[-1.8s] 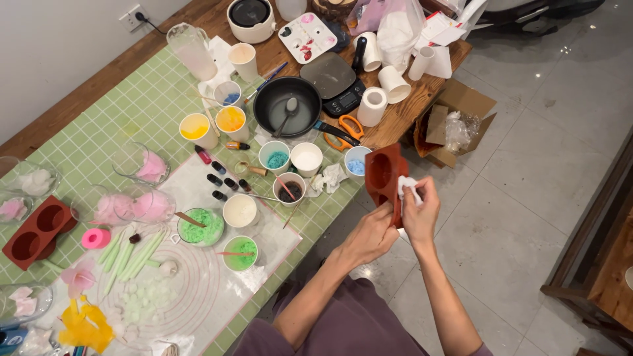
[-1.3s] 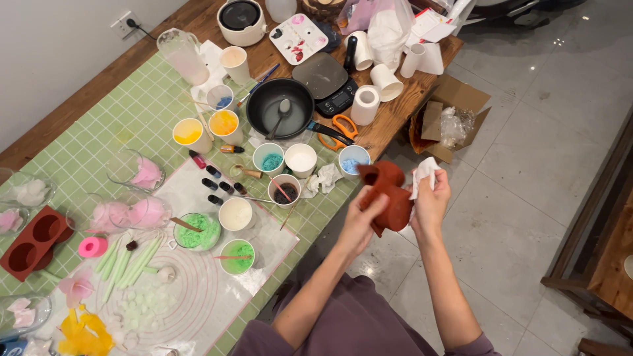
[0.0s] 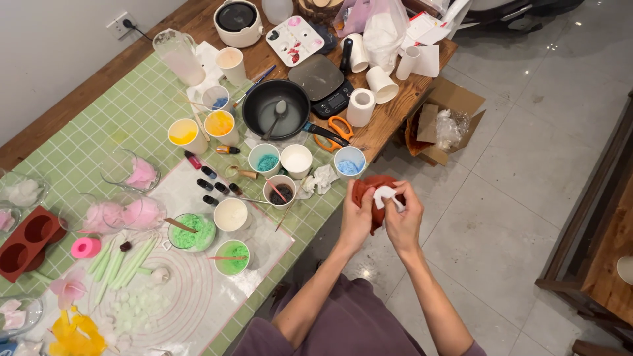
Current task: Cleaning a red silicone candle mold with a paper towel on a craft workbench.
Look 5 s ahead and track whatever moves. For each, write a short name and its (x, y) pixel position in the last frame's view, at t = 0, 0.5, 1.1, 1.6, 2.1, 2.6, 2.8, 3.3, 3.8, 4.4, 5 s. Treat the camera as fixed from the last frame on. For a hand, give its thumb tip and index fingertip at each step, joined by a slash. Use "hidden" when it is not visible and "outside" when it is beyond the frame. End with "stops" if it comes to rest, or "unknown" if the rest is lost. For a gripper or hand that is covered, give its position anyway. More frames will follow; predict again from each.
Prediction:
red silicone two-cavity mold: (372, 198) (378, 202) (381, 172) (417, 194) (399, 186) (398, 192) (396, 201) (382, 191) (369, 211) (365, 174) (366, 216)
crumpled white paper towel: (386, 196) (411, 175) (403, 188) (397, 187) (391, 187) (385, 186) (389, 196) (400, 203) (381, 200) (386, 182) (414, 215)
left hand: (371, 188)/(372, 183) (387, 201)/(379, 196) (387, 210)/(384, 203) (404, 241)/(408, 215) (378, 188)/(371, 195) (376, 188)/(384, 176) (377, 195)/(383, 187) (369, 184)/(375, 184) (378, 184)/(379, 192) (377, 193)/(363, 176) (357, 200)/(346, 185)
right hand: (384, 194)/(390, 197) (410, 178)/(408, 182) (395, 186)/(398, 189) (421, 193)/(413, 190) (409, 187)/(404, 178) (386, 185)/(389, 178) (391, 194)/(396, 191) (403, 198)/(405, 190) (385, 201)/(385, 195) (390, 178)/(393, 182) (421, 201)/(419, 201)

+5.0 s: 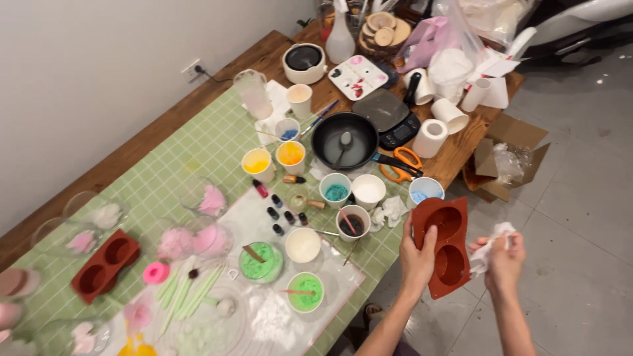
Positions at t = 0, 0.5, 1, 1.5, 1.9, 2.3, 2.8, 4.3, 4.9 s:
red silicone two-cavity mold: (443, 245) (436, 251) (443, 266) (451, 264) (452, 269) (456, 271) (442, 266) (395, 192) (401, 177)
crumpled white paper towel: (491, 247) (481, 239) (455, 268) (462, 276) (468, 266) (510, 264) (459, 269) (412, 189) (459, 174)
left hand: (434, 227)/(418, 211) (423, 240)/(416, 226) (442, 269)/(422, 247) (441, 260)/(436, 248) (446, 265)/(436, 248) (443, 263)/(438, 249) (437, 266)/(423, 248) (389, 200)/(347, 176) (385, 168)/(367, 153)
right hand: (498, 232)/(496, 231) (484, 243)/(485, 220) (451, 269)/(455, 265) (462, 278)/(469, 274) (465, 268)/(472, 266) (508, 261)/(515, 265) (454, 271)/(454, 264) (400, 190)/(412, 188) (463, 153)/(451, 142)

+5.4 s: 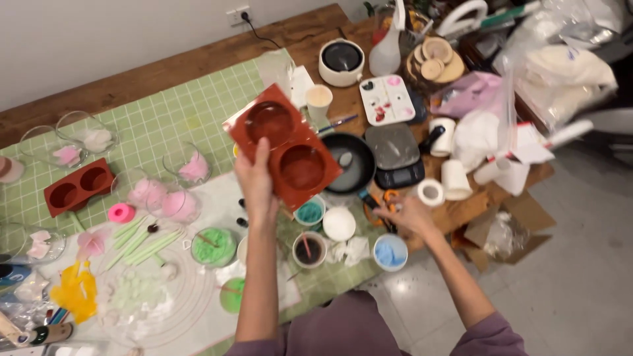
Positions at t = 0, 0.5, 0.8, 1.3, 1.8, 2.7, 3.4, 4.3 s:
red silicone two-cavity mold: (284, 146) (291, 127) (304, 132) (360, 209) (364, 204) (370, 211) (384, 213) (384, 214)
crumpled white paper towel: (396, 206) (398, 186) (400, 181) (414, 199) (417, 190) (417, 202) (420, 193) (419, 192)
black frying pan with spoon: (344, 163) (346, 149) (346, 146) (350, 139) (347, 136) (346, 148) stops
left hand: (264, 139)/(261, 127) (264, 130)/(258, 123) (280, 133)/(276, 126) (350, 188)/(355, 187) (361, 184)/(356, 185) (371, 193)/(367, 190) (379, 188)/(373, 187) (384, 187)/(374, 185)
right hand: (377, 214)/(391, 204) (388, 192)/(386, 192) (385, 184)/(385, 189) (388, 172)/(393, 186) (390, 162)/(397, 175) (388, 175)/(398, 191) (391, 167)/(403, 185) (389, 167)/(402, 183)

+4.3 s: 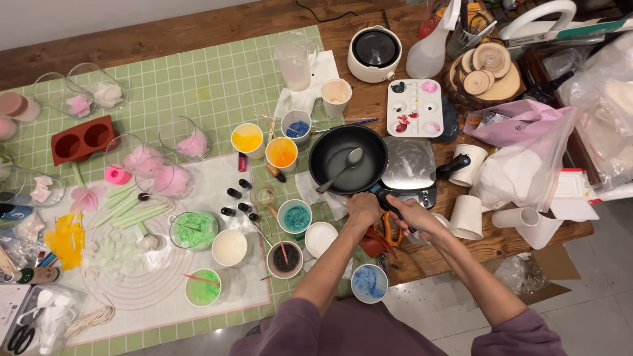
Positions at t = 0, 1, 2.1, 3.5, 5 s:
red silicone two-cavity mold: (374, 241) (347, 223) (113, 259) (159, 311) (159, 311)
crumpled white paper towel: (413, 233) (426, 235) (409, 242) (381, 216) hidden
black frying pan with spoon: (348, 159) (370, 139) (355, 152) (335, 159) (375, 158)
left hand: (383, 211)/(373, 206) (349, 204)/(347, 197) (79, 266)/(72, 252) (363, 223)/(361, 231) (361, 197)/(362, 218)
right hand: (387, 196)/(398, 218) (408, 192)/(413, 214) (391, 201)/(394, 221) (387, 195)/(374, 215) (350, 192)/(344, 199)

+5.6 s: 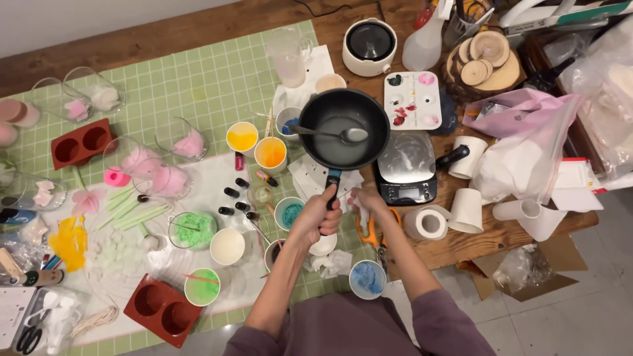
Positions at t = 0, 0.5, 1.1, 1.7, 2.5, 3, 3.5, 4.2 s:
crumpled white paper towel: (356, 202) (375, 164) (394, 89) (386, 88) (390, 94) (400, 90) (404, 104) (378, 175)
black frying pan with spoon: (344, 129) (348, 50) (368, 18) (376, 16) (382, 18) (379, 25) (377, 41) (377, 41)
left hand: (333, 185)/(332, 205) (337, 112)/(334, 133) (367, 73)/(368, 87) (370, 78)/(370, 93) (373, 83)/(377, 101) (378, 92)/(371, 99) (379, 103)/(365, 103) (161, 302)/(161, 301)
right hand: (353, 188)/(350, 194) (363, 158)/(360, 162) (389, 89)/(398, 76) (382, 90)/(390, 85) (383, 88)/(384, 94) (390, 95)/(393, 90) (402, 109)/(399, 102) (377, 166)/(367, 175)

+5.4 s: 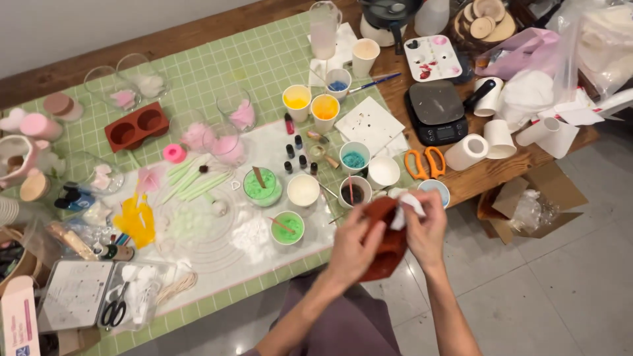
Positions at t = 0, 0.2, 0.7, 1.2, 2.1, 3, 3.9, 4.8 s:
red silicone two-cavity mold: (384, 240) (419, 266) (434, 287) (411, 295) (426, 301) (441, 318) (444, 317) (431, 313)
crumpled white paper towel: (407, 208) (451, 238) (477, 269) (464, 291) (440, 286) (457, 296) (460, 275) (447, 269)
left hand: (381, 225)/(382, 213) (421, 254)/(416, 251) (424, 288)/(421, 286) (402, 282)/(409, 278) (425, 286)/(420, 268) (462, 301)/(466, 291) (465, 275)/(461, 273) (448, 270)/(454, 269)
right hand: (406, 203)/(412, 201) (449, 230)/(454, 233) (479, 261)/(478, 266) (466, 288)/(466, 282) (441, 284)/(436, 273) (454, 306)/(469, 303) (461, 303)/(459, 294) (446, 294)/(444, 285)

